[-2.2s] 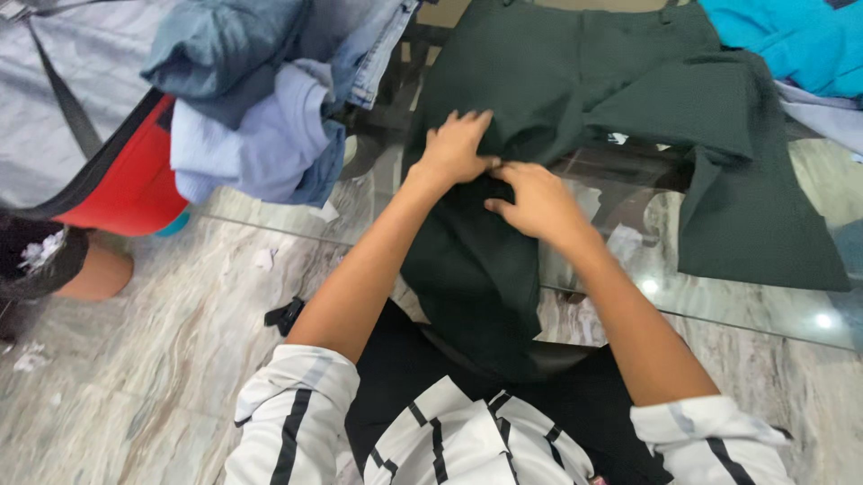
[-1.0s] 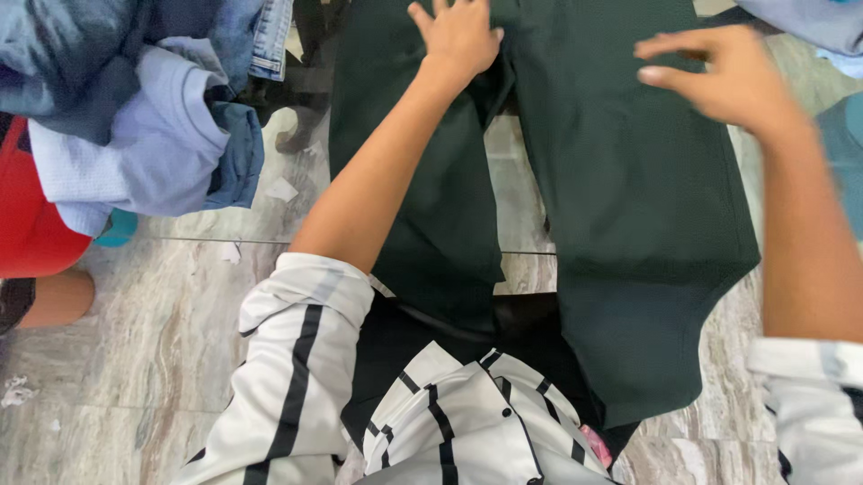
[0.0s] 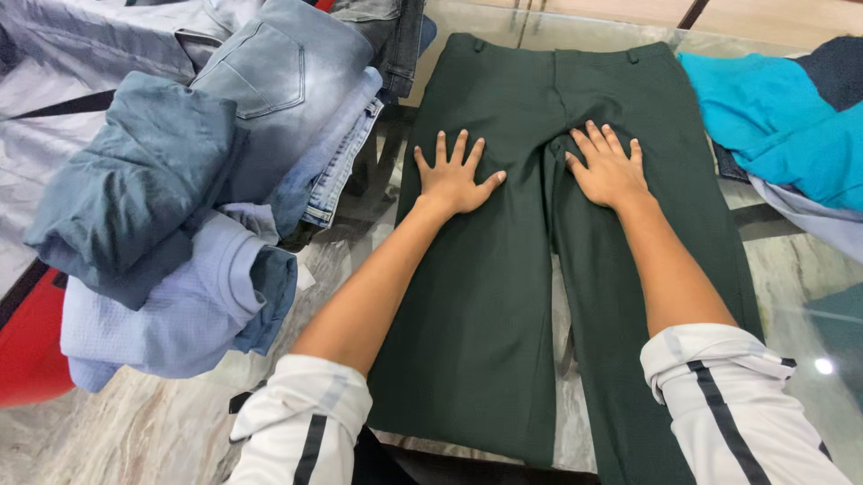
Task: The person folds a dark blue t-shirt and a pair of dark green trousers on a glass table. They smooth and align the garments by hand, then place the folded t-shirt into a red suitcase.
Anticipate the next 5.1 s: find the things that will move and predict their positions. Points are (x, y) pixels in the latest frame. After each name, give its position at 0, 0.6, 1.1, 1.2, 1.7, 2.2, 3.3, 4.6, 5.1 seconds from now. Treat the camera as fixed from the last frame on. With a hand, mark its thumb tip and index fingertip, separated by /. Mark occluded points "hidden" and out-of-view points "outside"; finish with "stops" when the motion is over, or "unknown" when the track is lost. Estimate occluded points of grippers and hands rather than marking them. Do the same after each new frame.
dark green trousers: (566, 222) (571, 224) (571, 239) (573, 241) (567, 260) (563, 233) (556, 302) (538, 335) (541, 319)
left hand: (503, 178)/(480, 140) (490, 207)/(474, 164) (554, 245)/(523, 240) (559, 254)/(529, 239) (546, 280)/(557, 253) (517, 262)/(516, 221) (537, 302)/(535, 257) (583, 285)/(575, 244) (588, 288)/(579, 241)
right hand: (570, 158)/(577, 131) (567, 162)/(579, 123) (557, 210)/(577, 186) (562, 215)/(582, 190) (584, 212)/(596, 206) (540, 222)/(557, 186) (532, 329)/(554, 286) (634, 299)/(673, 269) (665, 219)/(662, 217)

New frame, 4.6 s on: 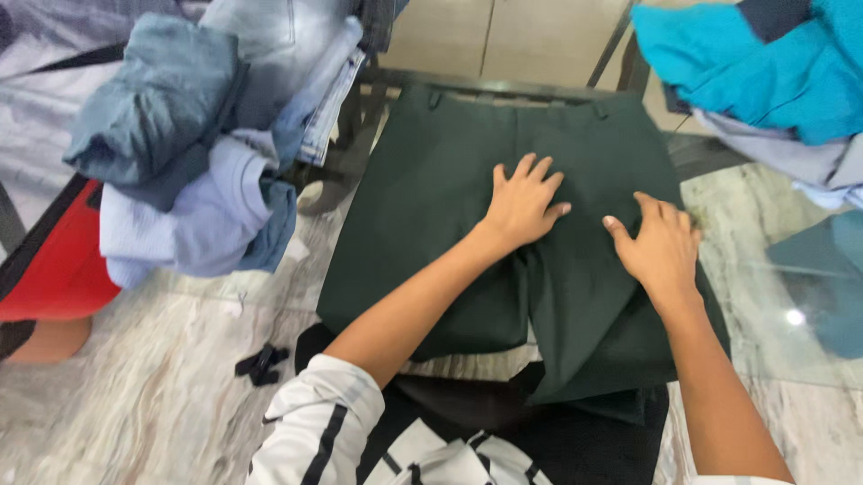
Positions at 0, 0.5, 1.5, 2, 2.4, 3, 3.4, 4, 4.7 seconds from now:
dark green trousers: (529, 263) (532, 255) (473, 241) (478, 245) (481, 249) (517, 233) (526, 225) (539, 214) (544, 211)
left hand: (566, 210)/(557, 175) (571, 215)/(561, 177) (439, 191)/(418, 154) (416, 167)/(417, 145) (443, 144)/(414, 119) (499, 171)/(508, 139) (523, 165)/(533, 134) (530, 137)/(534, 109) (547, 190)/(544, 158)
right hand: (611, 222)/(645, 193) (638, 154)/(636, 156) (436, 117)/(441, 114) (430, 134)/(436, 134) (461, 135)/(458, 129) (510, 145)/(507, 105) (514, 127)/(513, 98) (529, 176)/(555, 132) (545, 141)/(569, 99)

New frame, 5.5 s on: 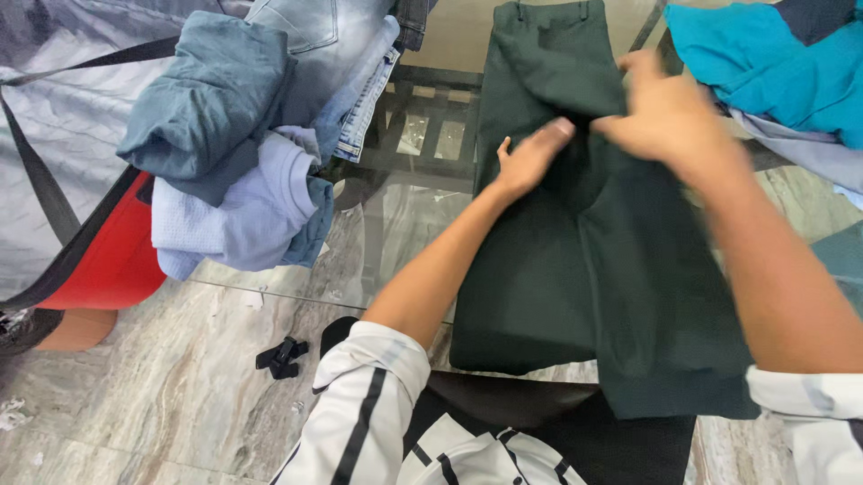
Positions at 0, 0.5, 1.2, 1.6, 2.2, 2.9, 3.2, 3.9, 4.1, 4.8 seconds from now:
dark green trousers: (587, 209) (557, 210) (565, 219) (556, 213) (549, 200) (566, 189) (570, 193) (575, 200) (575, 200) (558, 184)
left hand: (567, 127)/(556, 119) (531, 173)/(493, 134) (495, 148)/(488, 143) (480, 146)/(472, 128) (475, 146)/(476, 97) (522, 170)/(538, 147) (525, 165)/(532, 145) (525, 155)/(527, 142) (531, 153)/(521, 150) (503, 197)/(499, 170)
right hand: (599, 127)/(637, 56) (542, 167)/(549, 164) (648, 140)/(641, 145) (615, 196)/(637, 150) (513, 195)/(513, 160) (528, 147)/(536, 115) (534, 146)/(541, 110) (644, 245)/(667, 183) (674, 200)/(681, 176) (531, 191)/(547, 154)

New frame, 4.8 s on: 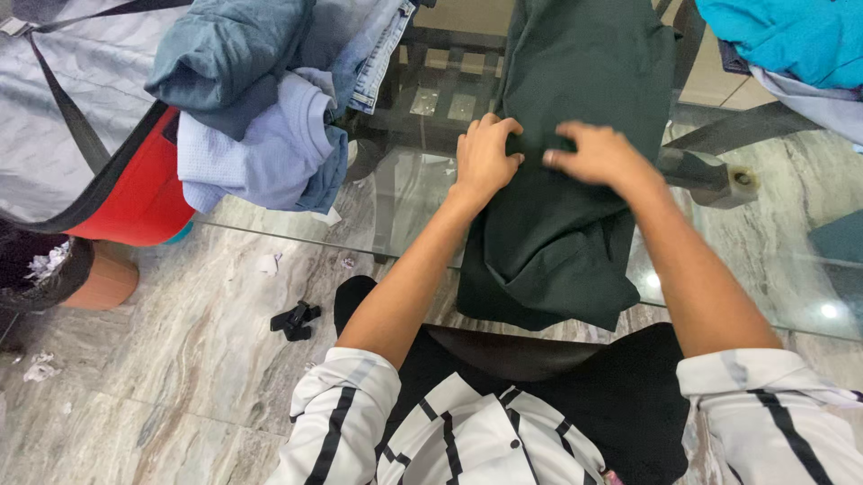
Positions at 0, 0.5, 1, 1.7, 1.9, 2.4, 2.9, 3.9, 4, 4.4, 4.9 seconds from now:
dark green trousers: (573, 148) (577, 151) (583, 161) (590, 151) (587, 162) (595, 168) (587, 174) (589, 170) (589, 180) (590, 205) (591, 205)
left hand: (517, 161)/(514, 133) (525, 151)/(516, 128) (532, 111)/(520, 88) (527, 108)/(515, 98) (521, 108)/(512, 93) (519, 121)/(521, 111) (512, 132)/(524, 98) (547, 125)/(537, 113) (544, 107)/(538, 88) (539, 109)/(515, 84) (530, 102)/(510, 89)
right hand: (546, 154)/(563, 119) (545, 150)/(555, 117) (549, 188)/(561, 151) (539, 45)/(523, 46) (531, 58)/(519, 59) (557, 61)/(553, 52) (576, 132)/(597, 103) (552, 150)/(563, 117) (550, 159)/(562, 127) (548, 239)/(568, 200) (553, 75)/(538, 71)

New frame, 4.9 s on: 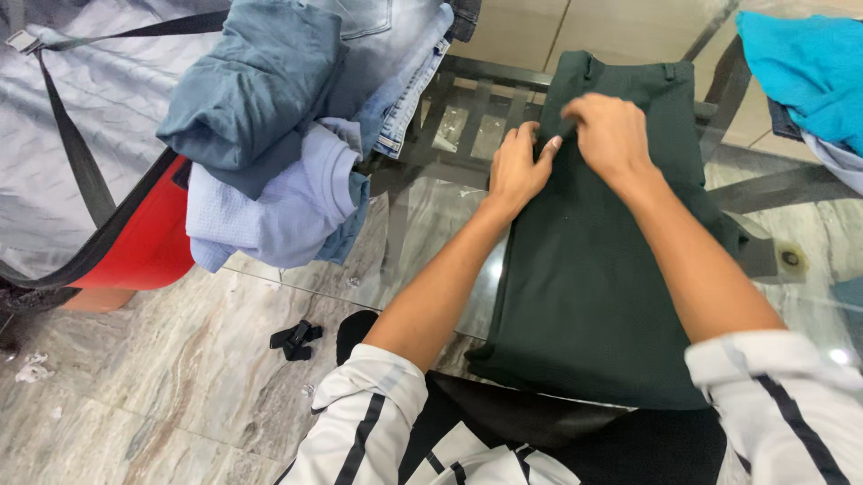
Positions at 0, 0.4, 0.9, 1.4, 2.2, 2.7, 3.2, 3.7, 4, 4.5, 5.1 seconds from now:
dark green trousers: (614, 256) (612, 249) (603, 248) (601, 253) (610, 239) (612, 244) (620, 236) (617, 226) (614, 225) (606, 210) (613, 201)
left hand: (555, 141)/(535, 125) (539, 148)/(534, 123) (538, 158)/(550, 133) (596, 184)/(595, 144) (688, 167)/(714, 156) (695, 149)/(687, 151) (685, 135)/(679, 130) (598, 168)/(600, 144) (580, 196)/(570, 162) (581, 166)/(569, 131) (585, 138)/(575, 104)
right hand: (582, 117)/(567, 111) (557, 98)/(549, 93) (600, 123)/(611, 98) (606, 143)/(621, 109) (712, 233)/(743, 247) (723, 238)/(731, 264) (718, 257)/(744, 291) (609, 226)/(638, 188) (601, 198)/(621, 161) (607, 160)/(629, 130) (569, 189)/(597, 152)

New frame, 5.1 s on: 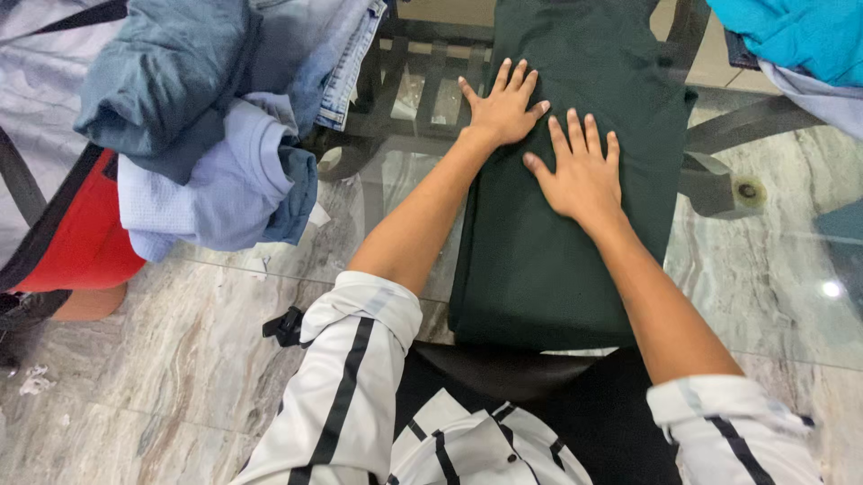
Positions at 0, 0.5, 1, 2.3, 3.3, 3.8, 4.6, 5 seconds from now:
dark green trousers: (573, 168) (564, 162) (565, 163) (558, 136) (569, 136) (562, 139) (555, 141) (550, 141)
left hand: (541, 105)/(529, 70) (535, 158)/(523, 113) (535, 136)/(524, 103) (503, 127)/(498, 85) (511, 171)/(516, 114) (499, 143)/(494, 102) (506, 178)/(491, 128) (492, 190)/(476, 148)
right hand: (525, 159)/(552, 119) (531, 107)/(553, 70) (544, 94)/(557, 97) (541, 97)/(557, 65) (543, 98)/(562, 76) (536, 114)/(549, 83) (508, 183)/(507, 161) (585, 190)/(631, 169)

